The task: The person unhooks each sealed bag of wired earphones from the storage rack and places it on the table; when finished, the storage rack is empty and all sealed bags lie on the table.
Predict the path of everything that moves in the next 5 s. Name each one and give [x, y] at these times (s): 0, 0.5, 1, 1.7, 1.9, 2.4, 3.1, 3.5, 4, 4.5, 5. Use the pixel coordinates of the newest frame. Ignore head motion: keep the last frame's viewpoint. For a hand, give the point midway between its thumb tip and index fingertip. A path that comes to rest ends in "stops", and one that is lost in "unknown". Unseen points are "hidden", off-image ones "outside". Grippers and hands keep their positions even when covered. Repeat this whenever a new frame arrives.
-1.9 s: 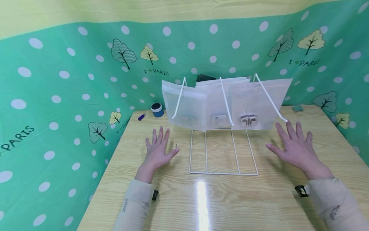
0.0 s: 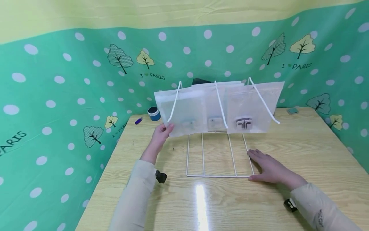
sealed bag of white earphones: [181, 112] [181, 116] [178, 123] [176, 135] [174, 138] [171, 147] [126, 131] [146, 137] [166, 147] [170, 152] [173, 151]
left hand: [171, 125] [168, 127] [164, 134] [160, 148] [158, 152] [150, 160] [113, 152] [130, 148] [148, 151] [151, 154] [148, 152]

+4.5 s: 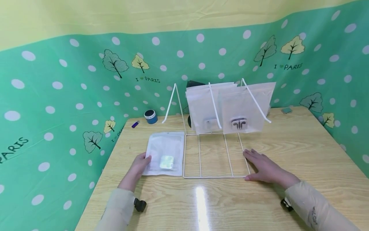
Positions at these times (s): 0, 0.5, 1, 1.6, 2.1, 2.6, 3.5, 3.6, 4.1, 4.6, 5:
sealed bag of white earphones: [206, 111] [206, 111] [206, 111] [206, 111] [208, 112] [208, 114] [213, 123] [214, 125] [215, 136] [218, 152] [203, 154]
left hand: [148, 156] [145, 154] [167, 141] [191, 128] [199, 128] [204, 130] [196, 141] [195, 144] [194, 155] [194, 169] [181, 167]

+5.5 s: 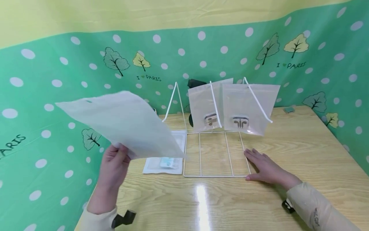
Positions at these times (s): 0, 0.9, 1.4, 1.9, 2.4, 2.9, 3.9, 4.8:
sealed bag of white earphones: [126, 126] [118, 135] [125, 145] [131, 153] stops
left hand: [122, 149] [103, 146] unknown

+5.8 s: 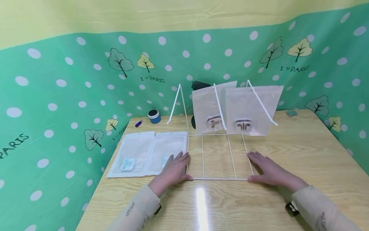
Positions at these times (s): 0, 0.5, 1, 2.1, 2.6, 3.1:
sealed bag of black earphones: [252, 110] [252, 110] [252, 110] [256, 119] [261, 130] [269, 139]
right hand: [248, 166] [268, 142] [268, 122] [270, 127] [276, 137] [285, 149]

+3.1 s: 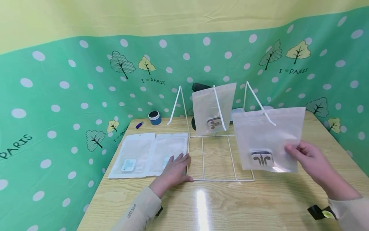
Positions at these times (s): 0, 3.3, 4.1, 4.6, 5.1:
sealed bag of black earphones: [268, 140] hidden [262, 156] stops

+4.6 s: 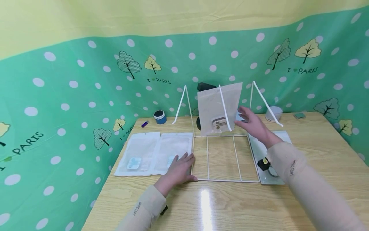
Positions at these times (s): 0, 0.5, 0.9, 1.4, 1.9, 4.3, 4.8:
sealed bag of black earphones: [219, 109] [219, 110] [222, 114] [225, 126] [229, 140] hidden hidden
right hand: [237, 113] [231, 117] [235, 118] [240, 129] [248, 144] unknown

